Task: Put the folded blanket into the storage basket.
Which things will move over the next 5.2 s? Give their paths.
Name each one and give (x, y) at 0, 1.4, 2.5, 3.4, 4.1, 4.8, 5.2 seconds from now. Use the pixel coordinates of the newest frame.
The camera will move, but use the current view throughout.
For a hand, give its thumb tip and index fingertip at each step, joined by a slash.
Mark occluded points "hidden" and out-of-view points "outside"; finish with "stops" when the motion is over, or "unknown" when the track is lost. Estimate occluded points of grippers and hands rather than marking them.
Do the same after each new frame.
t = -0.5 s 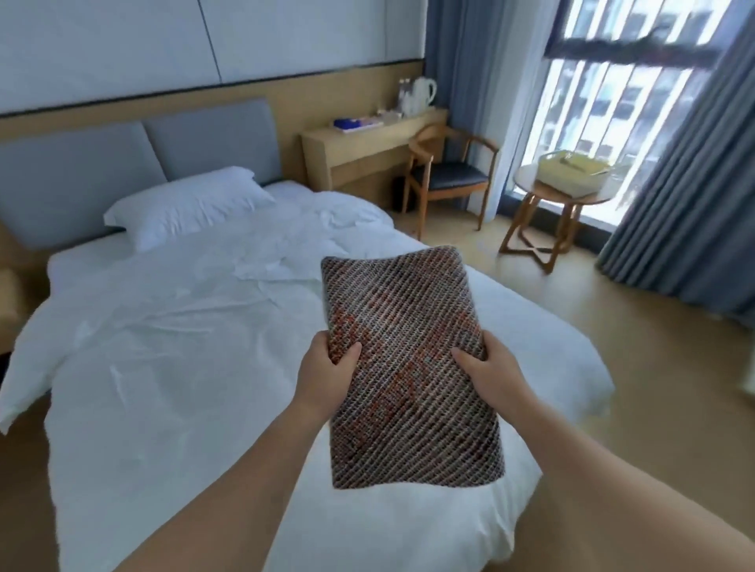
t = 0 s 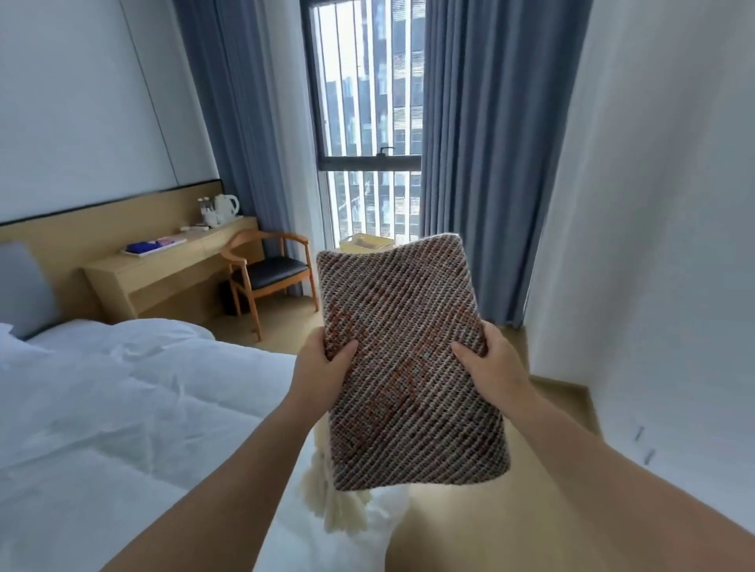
folded knitted blanket: (409, 363) (497, 266) (450, 220) (421, 204) (395, 198) (377, 201) (373, 232)
left hand: (350, 342)/(342, 331) (473, 247)/(470, 243) (432, 213)/(429, 211) (409, 199)/(404, 198) (384, 194)/(381, 193) (367, 200)/(363, 201) (361, 234)/(359, 236)
right hand: (448, 341)/(453, 323) (519, 255)/(524, 249) (465, 212)/(466, 209) (429, 197)/(428, 195) (402, 193)/(402, 191) (384, 197)/(384, 196) (377, 224)/(376, 224)

